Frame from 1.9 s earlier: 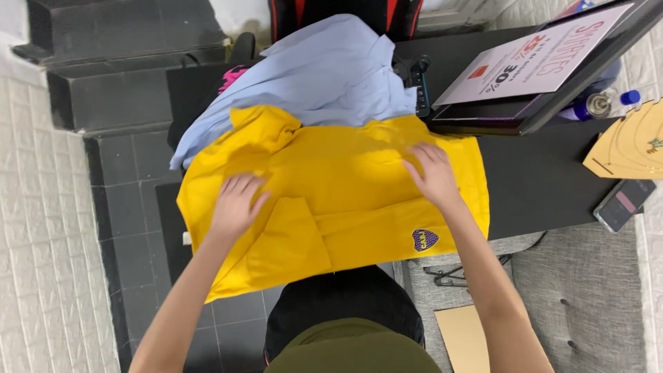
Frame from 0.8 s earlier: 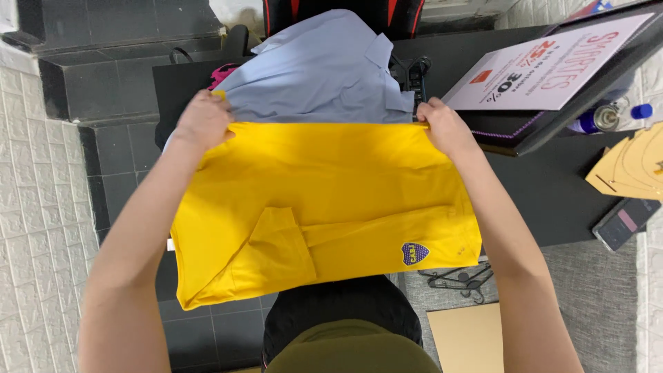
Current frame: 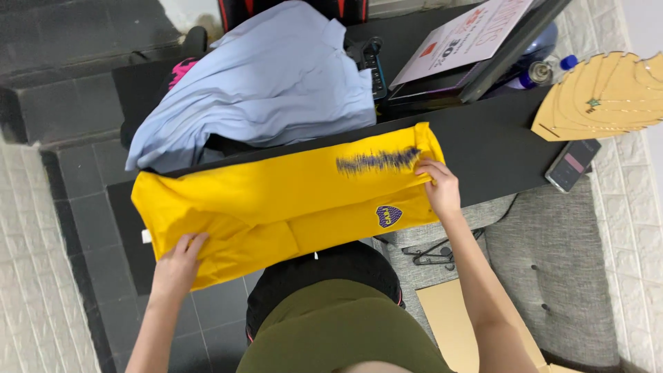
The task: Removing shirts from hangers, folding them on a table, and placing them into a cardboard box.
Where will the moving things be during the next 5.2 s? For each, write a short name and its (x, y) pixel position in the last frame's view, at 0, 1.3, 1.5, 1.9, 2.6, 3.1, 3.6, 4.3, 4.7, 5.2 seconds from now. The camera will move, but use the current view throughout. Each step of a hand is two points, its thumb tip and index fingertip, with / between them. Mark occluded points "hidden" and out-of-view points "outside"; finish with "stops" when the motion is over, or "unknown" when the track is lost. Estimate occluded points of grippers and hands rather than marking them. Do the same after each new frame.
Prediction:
yellow T-shirt with blue crest: (295, 202) (299, 206) (300, 206) (304, 205) (298, 206) (293, 208) (288, 208) (308, 197) (297, 203) (294, 206)
left hand: (192, 263)/(204, 236) (147, 180)/(150, 204) (143, 180)/(150, 199) (135, 187)/(137, 204) (190, 278)/(172, 289) (181, 299)/(185, 301) (182, 214)/(165, 203) (207, 177)/(196, 165) (285, 217)/(271, 183) (298, 214)/(280, 178)
right hand: (428, 173)/(419, 171) (436, 127)/(441, 135) (420, 131)/(429, 129) (454, 127)/(449, 130) (259, 260)/(244, 245) (247, 284)/(238, 275) (236, 206)/(232, 195) (286, 200)/(293, 175) (413, 165)/(434, 160) (402, 169)/(412, 161)

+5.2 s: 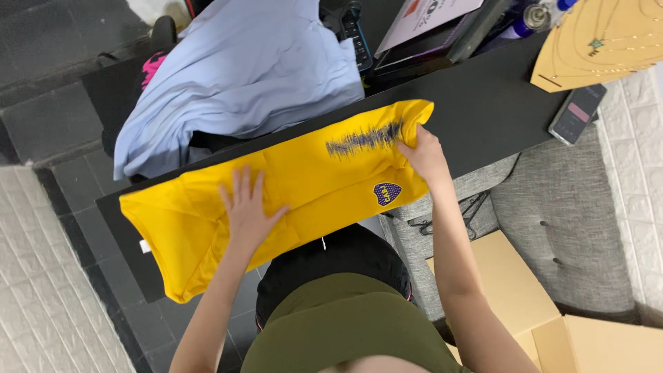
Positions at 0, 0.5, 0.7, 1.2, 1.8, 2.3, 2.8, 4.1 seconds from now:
yellow T-shirt with blue crest: (285, 197) (248, 212) (245, 213) (240, 210) (232, 224) (296, 193) (309, 189) (361, 223)
left hand: (290, 205)/(266, 171) (287, 161)/(282, 161) (265, 171)/(257, 161) (200, 271)/(176, 275) (181, 289)/(176, 288) (344, 246)/(345, 230) (304, 189)/(306, 168) (348, 227)/(332, 198)
right hand: (392, 144)/(402, 134) (286, 220)/(284, 180) (277, 205)/(273, 173) (245, 200)/(246, 181) (158, 211)/(149, 199) (313, 122)/(296, 129) (325, 173)/(309, 161) (382, 245)/(398, 218)

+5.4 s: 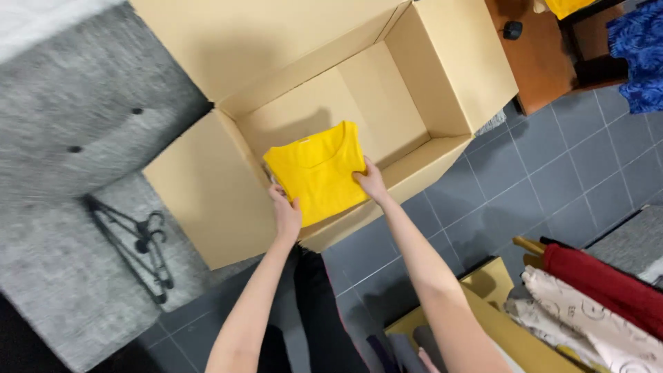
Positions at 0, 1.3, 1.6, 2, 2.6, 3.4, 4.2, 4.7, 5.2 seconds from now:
yellow T-shirt with blue crest: (319, 174) (300, 170) (304, 188) stops
left hand: (294, 198)/(280, 187) (313, 220)/(315, 208) (241, 354)/(245, 351) outside outside outside outside outside outside
right hand: (354, 172)/(354, 155) (315, 191)/(312, 162) (255, 281)/(250, 267) outside outside outside unknown

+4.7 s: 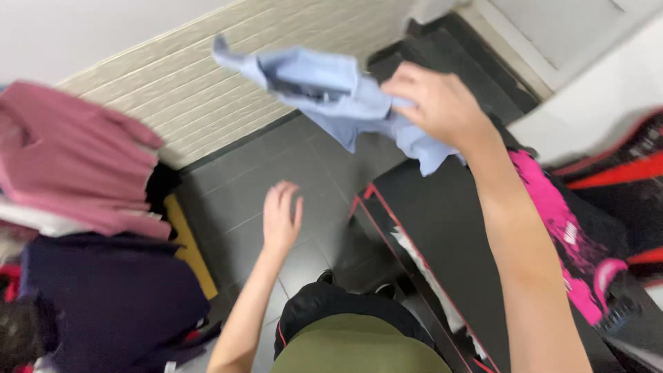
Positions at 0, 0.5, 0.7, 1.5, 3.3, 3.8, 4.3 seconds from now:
light blue polo shirt: (342, 102) (264, 219) (259, 237) (333, 257) hidden hidden outside
black plastic hanger: (306, 90) (260, 197) (278, 202) (338, 244) outside outside outside
left hand: (299, 199)/(296, 187) (216, 206)/(214, 205) (226, 215)/(220, 220) (280, 209)/(280, 213) unknown
right hand: (392, 105)/(387, 96) (313, 203)/(305, 199) (323, 218)/(312, 187) (394, 277)/(386, 271) outside outside outside

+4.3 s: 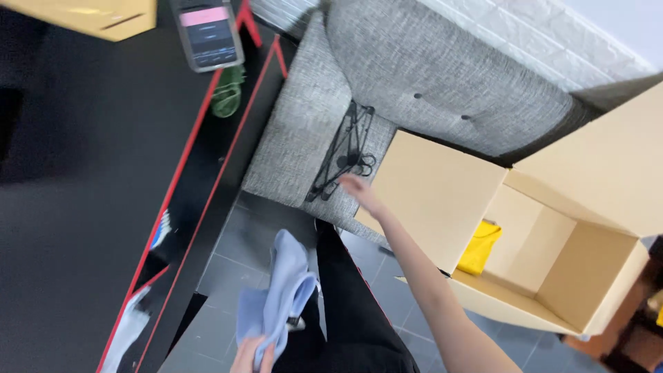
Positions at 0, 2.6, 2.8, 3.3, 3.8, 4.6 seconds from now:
light blue polo shirt: (278, 298) outside outside (19, 323) outside (15, 362)
left hand: (269, 342)/(268, 341) outside outside outside outside outside
right hand: (344, 188)/(340, 179) outside outside outside outside outside

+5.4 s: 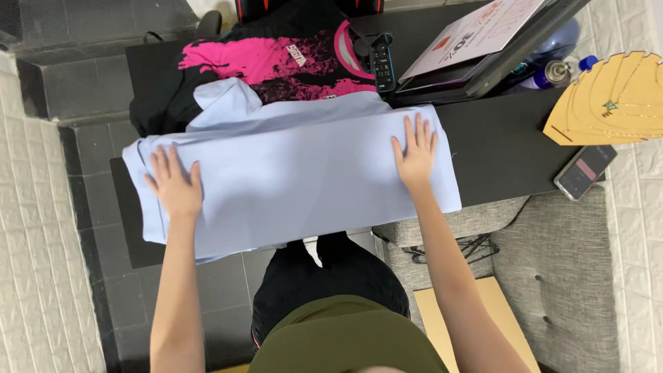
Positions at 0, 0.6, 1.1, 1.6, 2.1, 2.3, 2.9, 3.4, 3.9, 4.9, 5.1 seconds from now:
light blue polo shirt: (295, 176) (294, 175) (295, 179) (297, 206) (295, 220) (289, 210) (294, 177) (292, 163) (284, 166) (268, 175) (277, 174)
left hand: (197, 165)/(171, 149) (167, 259)/(164, 262) (229, 259)/(220, 252) (232, 315)/(227, 309) (180, 314)/(184, 307) (150, 272)/(156, 268) (151, 192)/(156, 187) (180, 247)/(166, 253) (167, 254)/(160, 261) (167, 258)/(163, 265) (166, 259)/(161, 263)
right hand: (393, 140)/(407, 119) (446, 203)/(453, 212) (434, 230)/(437, 229) (456, 251)/(457, 252) (482, 257)/(476, 251) (489, 238)/(483, 221) (444, 173)/(453, 158) (448, 205)/(439, 201) (353, 166)/(345, 163) (275, 195)/(264, 198) (285, 220)/(280, 221)

